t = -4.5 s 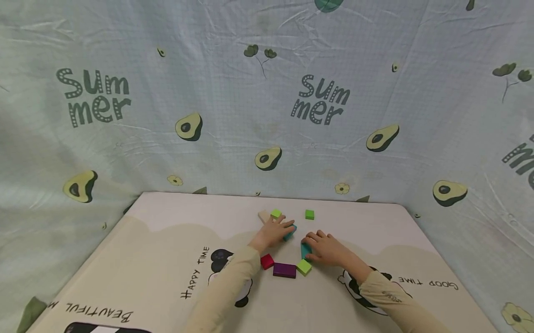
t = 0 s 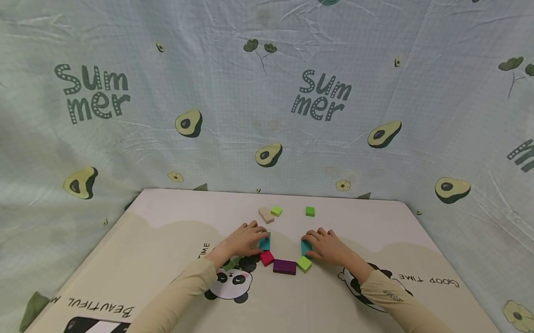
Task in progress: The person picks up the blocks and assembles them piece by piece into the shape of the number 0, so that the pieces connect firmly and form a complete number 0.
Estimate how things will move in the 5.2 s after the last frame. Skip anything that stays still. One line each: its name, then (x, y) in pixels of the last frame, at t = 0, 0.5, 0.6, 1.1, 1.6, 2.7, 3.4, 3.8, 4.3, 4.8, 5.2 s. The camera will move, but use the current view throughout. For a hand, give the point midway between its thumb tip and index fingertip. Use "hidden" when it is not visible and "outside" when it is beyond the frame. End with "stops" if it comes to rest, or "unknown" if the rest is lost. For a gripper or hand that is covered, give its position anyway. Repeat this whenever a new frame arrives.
green square block: (310, 211) (310, 211) (310, 211) (310, 211) (310, 211) (310, 211) (309, 212) (308, 213) (308, 217) (311, 220) (309, 223)
right hand: (301, 246) (301, 246) (301, 246) (301, 246) (301, 246) (307, 223) (305, 214) (302, 213) (305, 215) (309, 217) (306, 221)

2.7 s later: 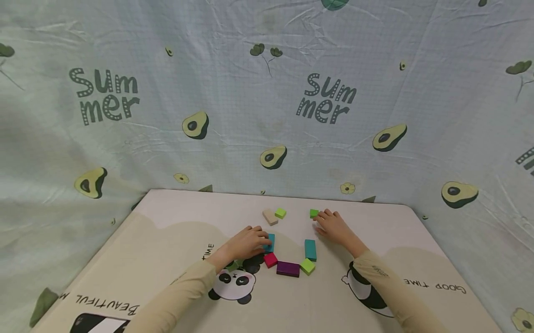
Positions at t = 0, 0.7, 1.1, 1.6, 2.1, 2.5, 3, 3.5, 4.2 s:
green square block: (315, 214) (313, 214) (312, 216) (312, 219) (315, 222) (313, 225) (309, 230) stops
right hand: (311, 225) (309, 216) (306, 215) (309, 217) (313, 219) (311, 223) (305, 232) (303, 234) (302, 235)

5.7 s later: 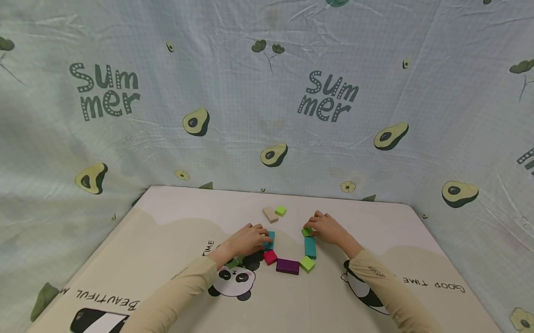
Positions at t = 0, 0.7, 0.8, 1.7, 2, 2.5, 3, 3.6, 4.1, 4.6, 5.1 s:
left hand: (266, 246) (265, 245) (265, 245) (265, 246) (265, 246) (265, 246) (265, 246) (266, 240) (272, 217) (282, 212) (281, 215)

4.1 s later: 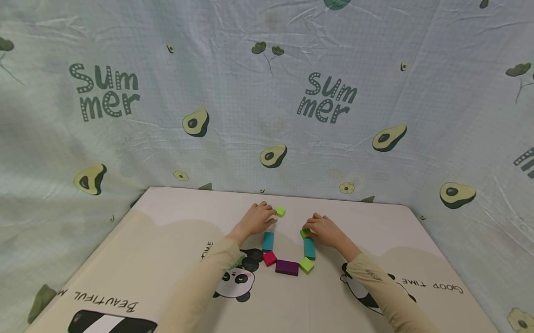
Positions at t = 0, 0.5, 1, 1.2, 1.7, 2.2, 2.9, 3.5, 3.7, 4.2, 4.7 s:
lime green square block: (279, 212) (282, 213) (281, 212) (282, 212) (282, 214) (284, 219) (277, 219) (270, 225) stops
left hand: (272, 218) (281, 213) (280, 216) (277, 216) (281, 215) (280, 216) (275, 218) (267, 225) (268, 225) (270, 224) (266, 227)

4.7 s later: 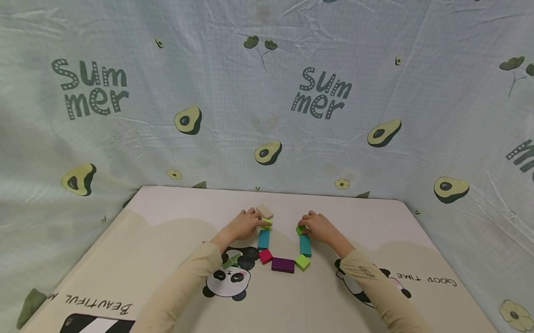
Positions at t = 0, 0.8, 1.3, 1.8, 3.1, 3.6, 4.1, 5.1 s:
right hand: (296, 231) (296, 231) (297, 231) (296, 231) (297, 231) (296, 231) (296, 232) (285, 219)

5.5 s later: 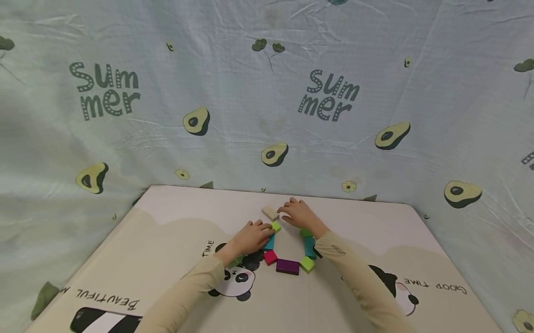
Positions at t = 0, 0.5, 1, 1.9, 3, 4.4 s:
natural wood rectangular block: (270, 213) (269, 212) (276, 214) (289, 216) (289, 225) (289, 225)
right hand: (276, 216) (268, 217) (274, 219) (287, 215) (289, 226) (288, 226)

